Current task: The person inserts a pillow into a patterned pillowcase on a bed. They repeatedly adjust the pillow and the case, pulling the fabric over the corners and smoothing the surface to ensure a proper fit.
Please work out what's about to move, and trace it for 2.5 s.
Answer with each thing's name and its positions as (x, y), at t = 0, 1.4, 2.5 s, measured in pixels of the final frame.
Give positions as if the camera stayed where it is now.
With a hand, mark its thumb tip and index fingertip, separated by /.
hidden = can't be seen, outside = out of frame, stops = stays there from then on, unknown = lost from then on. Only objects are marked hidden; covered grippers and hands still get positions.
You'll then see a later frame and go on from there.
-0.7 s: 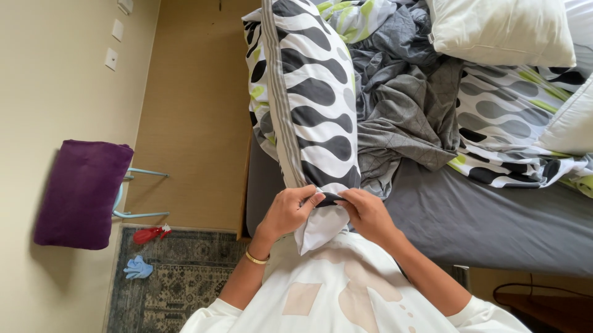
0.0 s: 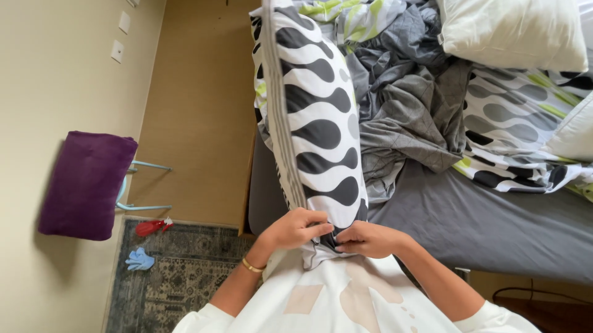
left hand: (332, 228)/(316, 235) (287, 181)/(286, 193) (296, 192)/(298, 187)
right hand: (341, 245)/(342, 254) (318, 94)/(331, 125) (335, 192)/(339, 194)

